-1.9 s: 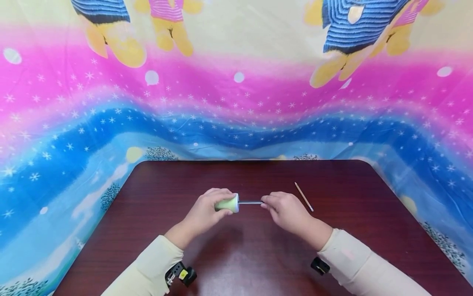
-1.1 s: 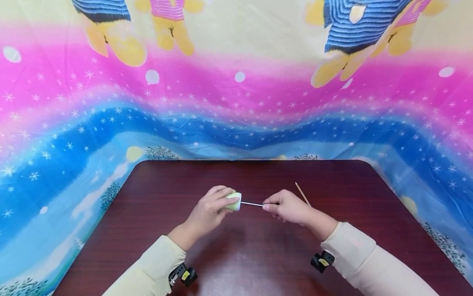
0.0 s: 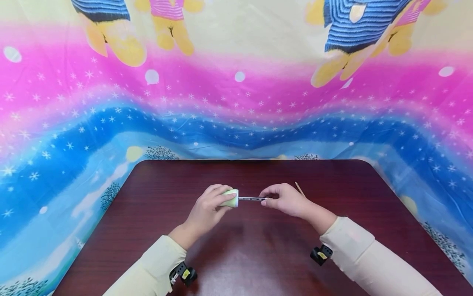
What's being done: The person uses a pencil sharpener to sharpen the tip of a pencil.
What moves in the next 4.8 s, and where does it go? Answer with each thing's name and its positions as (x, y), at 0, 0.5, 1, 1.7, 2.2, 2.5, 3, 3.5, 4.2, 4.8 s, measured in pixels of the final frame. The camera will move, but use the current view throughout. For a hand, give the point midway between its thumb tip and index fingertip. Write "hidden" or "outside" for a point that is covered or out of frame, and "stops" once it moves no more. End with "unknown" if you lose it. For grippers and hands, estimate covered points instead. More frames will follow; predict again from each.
dark patterned pencil: (251, 199) (251, 199) (252, 198) (253, 201) (251, 200) (251, 203) (250, 199) (252, 200) (254, 196) (258, 191)
right hand: (263, 202) (264, 200) (264, 198) (266, 203) (264, 203) (265, 205) (267, 202) (268, 205) (271, 204) (274, 201)

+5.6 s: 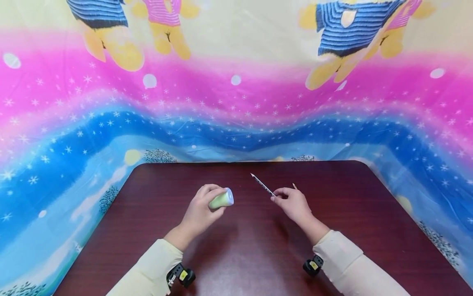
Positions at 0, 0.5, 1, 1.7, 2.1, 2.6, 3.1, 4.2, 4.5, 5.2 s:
dark patterned pencil: (265, 187) (266, 188) (267, 190) (268, 197) (268, 200) stops
right hand: (275, 197) (277, 199) (277, 200) (277, 207) (276, 209) (276, 210) (277, 210) (276, 201) (279, 198) (294, 196)

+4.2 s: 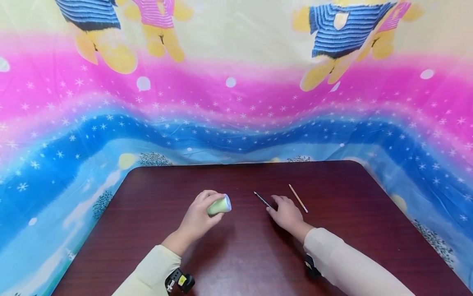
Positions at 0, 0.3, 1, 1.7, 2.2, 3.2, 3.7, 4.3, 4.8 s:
right hand: (272, 203) (276, 200) (290, 197) (302, 199) (305, 202) (307, 203) stops

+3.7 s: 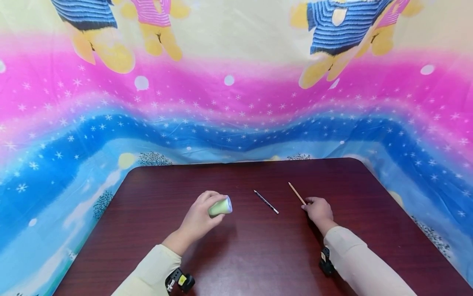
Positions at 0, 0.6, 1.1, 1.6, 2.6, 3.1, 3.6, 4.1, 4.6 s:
yellow wooden pencil: (298, 195) (297, 195) (298, 194) (299, 191) (293, 186) (290, 187) (285, 189) (282, 191) (277, 194)
right hand: (308, 204) (308, 205) (310, 203) (312, 200) (309, 194) (306, 194) (302, 196) (299, 198) (294, 200)

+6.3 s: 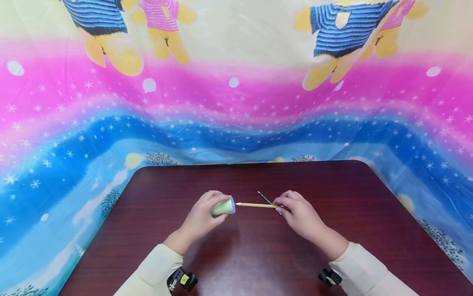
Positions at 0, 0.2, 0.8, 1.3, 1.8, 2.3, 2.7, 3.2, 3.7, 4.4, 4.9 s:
yellow wooden pencil: (259, 206) (257, 207) (253, 207) (252, 207) (251, 209) (251, 210) (251, 207) (250, 207) (250, 209) (250, 214) (250, 209)
right hand: (278, 208) (276, 208) (273, 207) (269, 207) (268, 207) (266, 211) (266, 208) (264, 207) (264, 208) (265, 221) (263, 207)

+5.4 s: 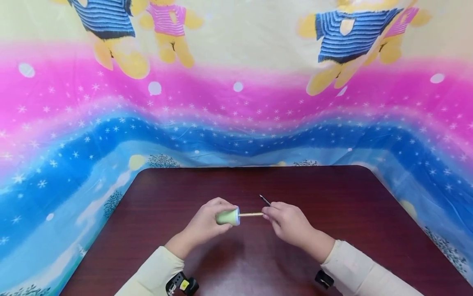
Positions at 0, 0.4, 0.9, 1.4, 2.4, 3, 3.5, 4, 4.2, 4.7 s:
right hand: (265, 214) (267, 224) (266, 210) (269, 215) (265, 211) (268, 210) (266, 212) (266, 219) (265, 214) (268, 210)

